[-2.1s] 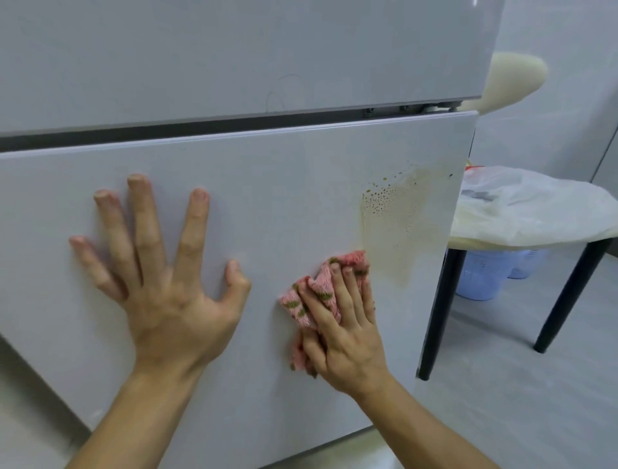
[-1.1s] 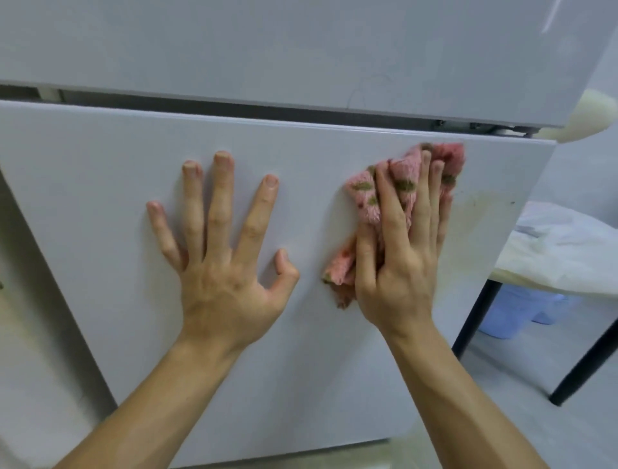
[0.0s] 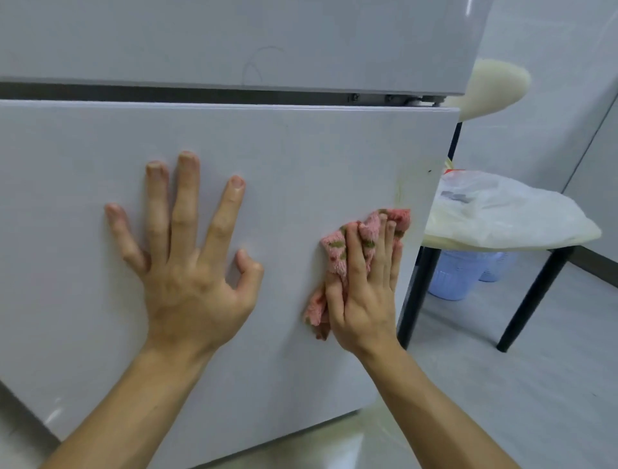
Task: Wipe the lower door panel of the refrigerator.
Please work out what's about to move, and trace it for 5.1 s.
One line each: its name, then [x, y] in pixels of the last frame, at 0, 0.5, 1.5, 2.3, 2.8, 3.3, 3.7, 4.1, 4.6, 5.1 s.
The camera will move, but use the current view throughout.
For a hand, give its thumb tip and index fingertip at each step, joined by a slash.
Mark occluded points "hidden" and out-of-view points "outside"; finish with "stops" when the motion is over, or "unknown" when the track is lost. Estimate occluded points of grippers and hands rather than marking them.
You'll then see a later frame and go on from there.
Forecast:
pink patterned cleaning cloth: [355, 259] [377, 256] [385, 280] [381, 289] [328, 309] [328, 163] [280, 245] [294, 109] [259, 258] [339, 154]
left hand: [230, 240]/[222, 173] [243, 245]/[239, 180] [244, 243]/[246, 171] [245, 243]/[244, 173] [249, 247]/[247, 173] [208, 252]/[188, 176] [171, 256]/[166, 174] [158, 247]/[114, 158] [123, 230]/[50, 150] [114, 234]/[47, 146]
right hand: [334, 267]/[354, 218] [363, 246]/[388, 207] [384, 265]/[430, 239] [392, 270]/[428, 250] [310, 312]/[328, 277] [305, 165]/[330, 115] [262, 247]/[271, 202] [267, 93]/[298, 31] [245, 275]/[226, 240] [332, 132]/[369, 92]

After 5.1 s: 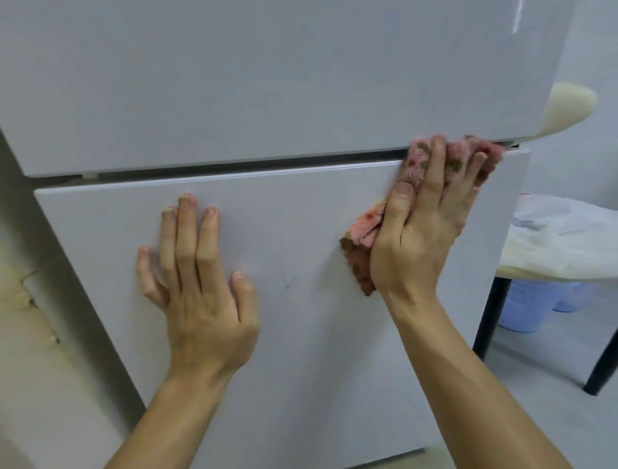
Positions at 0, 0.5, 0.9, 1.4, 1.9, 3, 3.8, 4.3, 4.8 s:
pink patterned cleaning cloth: [417, 198] [296, 335] [302, 229] [326, 314] [281, 401] [217, 223] [171, 216] [156, 295] [120, 325]
left hand: [233, 271]/[199, 208] [203, 283]/[175, 221] [181, 288]/[167, 225] [177, 289]/[157, 234] [178, 289]/[158, 234] [122, 297]/[71, 248] [71, 300]/[56, 243] [49, 309]/[4, 256] [35, 313]/outside
right hand: [412, 181]/[445, 144] [286, 354]/[273, 321] [278, 231]/[298, 187] [308, 331]/[304, 294] [287, 413]/[259, 391] [199, 237]/[201, 188] [134, 225]/[156, 172] [153, 318]/[121, 270] [120, 352]/[77, 320]

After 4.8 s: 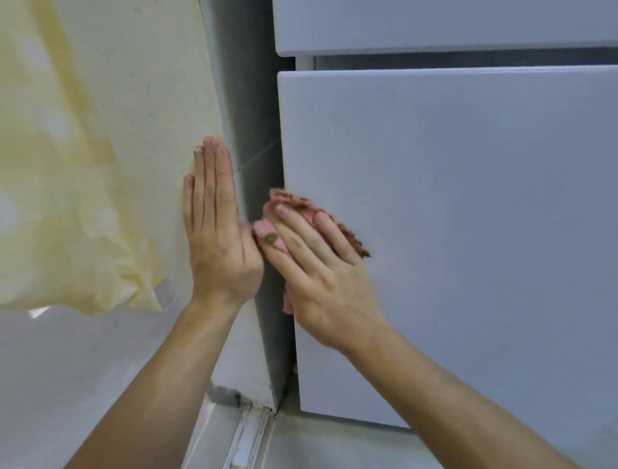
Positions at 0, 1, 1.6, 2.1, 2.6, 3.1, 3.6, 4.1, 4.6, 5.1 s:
pink patterned cleaning cloth: [299, 237] [381, 348] [419, 304] [592, 234] [534, 174] [586, 200] outside [609, 344] outside [517, 237]
left hand: [235, 208]/[209, 153] [321, 230]/[287, 184] [327, 236]/[286, 190] [393, 262]/[379, 204] [401, 261]/[387, 207] [404, 261]/[393, 201] [452, 225]/[462, 153] [450, 228]/[462, 148] [439, 229]/[444, 152] [422, 229]/[424, 155]
right hand: [293, 262]/[269, 222] [389, 368]/[367, 333] [417, 318]/[407, 286] [561, 252]/[584, 188] [515, 173]/[539, 118] [555, 207]/[596, 152] outside outside outside [502, 250]/[517, 196]

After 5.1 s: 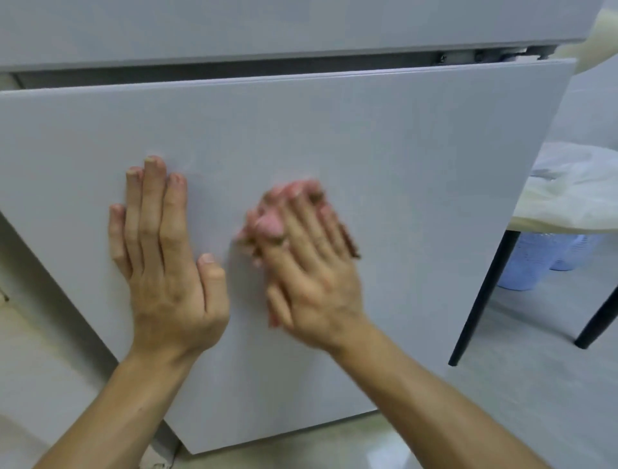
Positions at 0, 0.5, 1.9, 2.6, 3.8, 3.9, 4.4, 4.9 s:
pink patterned cleaning cloth: [290, 237] [308, 302] [250, 152] [142, 350] [272, 291] [360, 207] [310, 346] [354, 252]
left hand: [203, 246]/[162, 174] [195, 254]/[156, 180] [97, 298]/[12, 228] [4, 287]/outside [149, 296]/[88, 250] [160, 290]/[104, 244] [167, 285]/[107, 242] [168, 286]/[110, 243]
right hand: [285, 250]/[275, 199] [309, 307]/[293, 273] [248, 167]/[241, 122] [165, 356]/[110, 360] [280, 299]/[264, 276] [368, 201]/[358, 173] [329, 355]/[286, 351] [357, 262]/[356, 230]

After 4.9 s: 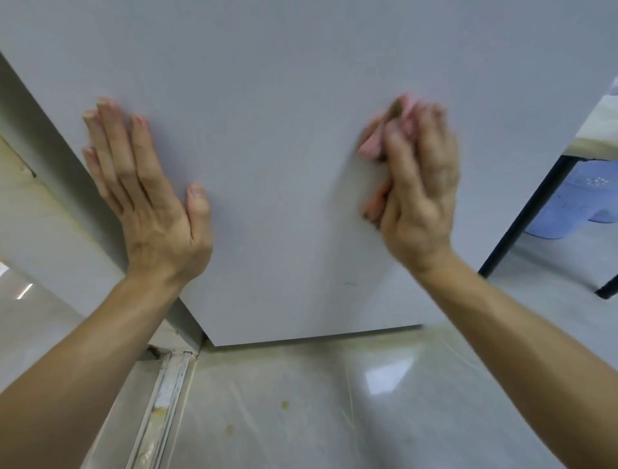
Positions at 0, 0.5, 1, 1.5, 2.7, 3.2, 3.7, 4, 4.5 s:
pink patterned cleaning cloth: [388, 155] [380, 240] [425, 229] [393, 296] [312, 291] [143, 341] [247, 247] [231, 229] [185, 327]
left hand: [188, 176]/[126, 120] [186, 173]/[126, 119] [187, 174]/[130, 119] [183, 206]/[118, 154] [178, 226]/[126, 177] [120, 243]/[75, 195] [119, 228]/[73, 184] [117, 231]/[74, 190] [106, 237]/[66, 197]
right hand: [390, 167]/[394, 128] [399, 242]/[388, 215] [443, 238]/[450, 204] [398, 306]/[426, 274] [325, 307]/[321, 281] [159, 329]/[150, 312] [272, 255]/[271, 240] [212, 271]/[236, 230] [198, 334]/[183, 327]

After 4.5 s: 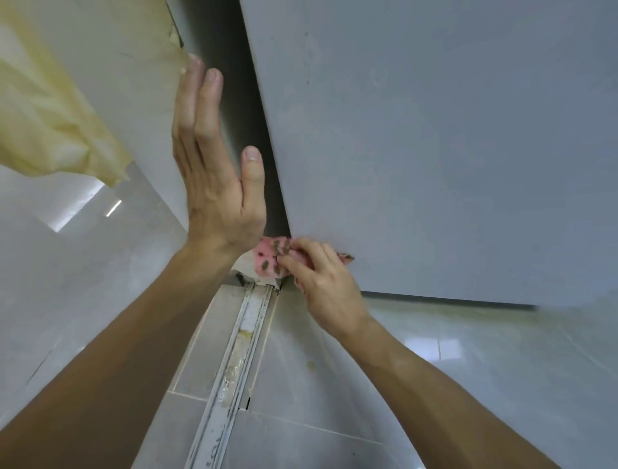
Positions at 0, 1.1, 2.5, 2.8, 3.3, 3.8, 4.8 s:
pink patterned cleaning cloth: [288, 259] [316, 53] [442, 23] [473, 231] outside hidden outside
left hand: [246, 139]/[210, 82] [190, 64]/outside [284, 77]/outside [340, 84]/outside [489, 106]/outside [490, 111]/outside [509, 117]/[524, 15]
right hand: [300, 269]/[286, 259] [310, 55]/[303, 3] [469, 26]/outside [490, 221]/[477, 210] outside unknown

